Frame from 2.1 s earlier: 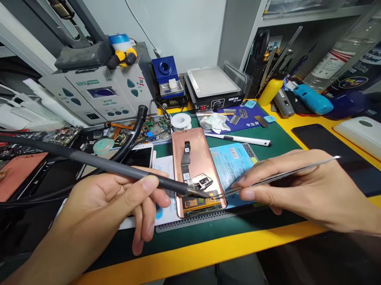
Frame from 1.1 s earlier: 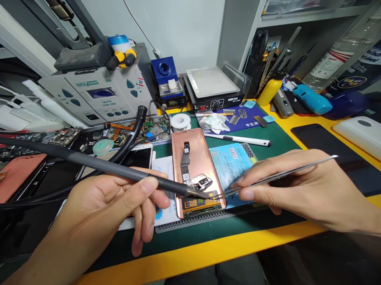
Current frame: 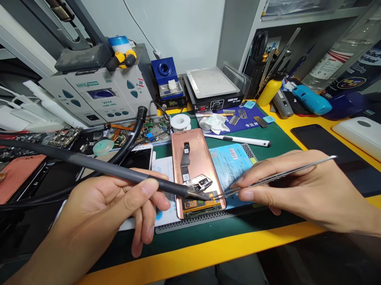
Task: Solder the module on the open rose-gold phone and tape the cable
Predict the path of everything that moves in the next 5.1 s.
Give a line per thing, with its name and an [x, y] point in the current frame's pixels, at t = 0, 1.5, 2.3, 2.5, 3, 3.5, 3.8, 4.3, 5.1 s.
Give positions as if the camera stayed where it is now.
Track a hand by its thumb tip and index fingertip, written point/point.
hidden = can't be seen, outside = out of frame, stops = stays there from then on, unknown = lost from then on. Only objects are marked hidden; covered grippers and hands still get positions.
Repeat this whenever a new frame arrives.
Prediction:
dark gray soldering iron: [117, 171] [68, 168] [78, 152] [12, 152] [2, 161] outside outside outside outside
metal tweezers: [276, 177] hidden [279, 273] outside outside outside hidden hidden outside
rose-gold phone screen assembly with flex cable: [195, 172] [195, 172] [197, 180] [236, 128] [245, 111] [256, 102] [258, 120] [273, 98] [247, 112]
left hand: [158, 178]/[158, 208] [114, 163]/[128, 188] [91, 148]/[114, 145] [54, 139]/[87, 144] unknown

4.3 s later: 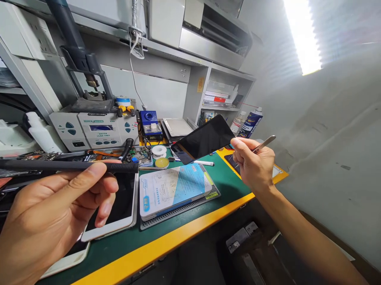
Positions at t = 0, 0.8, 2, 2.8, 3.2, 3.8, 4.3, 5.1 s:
dark gray soldering iron: [74, 166] [75, 166] [105, 172] [116, 172] [127, 166] [126, 171] [114, 182] [116, 188]
metal tweezers: [257, 149] [237, 161] [216, 213] [237, 146] [206, 153] [208, 157] [206, 166] [210, 172]
rose-gold phone screen assembly with flex cable: [204, 140] [196, 145] [173, 185] stops
left hand: [109, 170]/[104, 178] [107, 170]/[109, 170] [131, 173]/[132, 181] [137, 176]/[139, 181] [158, 175]/[142, 177] [160, 181]/[159, 181] [157, 188]/[153, 198] [152, 197]/[151, 207]
right hand: [231, 139]/[229, 143] [227, 132]/[242, 150] [202, 206]/[191, 202] [247, 129]/[229, 148] [195, 148]/[202, 166] [199, 171]/[196, 170] [192, 184]/[192, 182] [190, 192]/[188, 190]

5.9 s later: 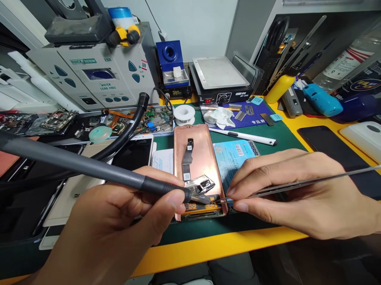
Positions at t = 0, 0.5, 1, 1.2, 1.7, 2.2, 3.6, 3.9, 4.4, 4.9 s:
left hand: [176, 192]/[172, 220] [171, 194]/[164, 210] [178, 188]/[175, 189] [178, 188]/[174, 190] [177, 186]/[176, 190] [181, 194]/[177, 190] [180, 189]/[175, 188] [180, 190]/[174, 188] [179, 190]/[176, 189] [179, 188]/[177, 187]

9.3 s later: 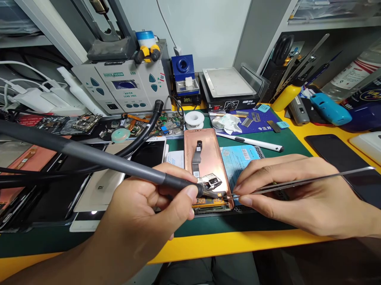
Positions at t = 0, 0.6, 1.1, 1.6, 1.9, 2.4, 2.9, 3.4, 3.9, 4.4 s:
metal tweezers: [296, 183] [296, 183] [297, 184] [303, 188] stops

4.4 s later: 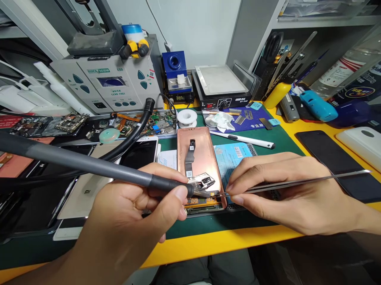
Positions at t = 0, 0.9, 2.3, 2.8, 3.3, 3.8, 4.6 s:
metal tweezers: [292, 183] [289, 182] [285, 177] stops
right hand: [231, 198]/[231, 206] [230, 197]/[228, 204] [231, 191]/[227, 198] stops

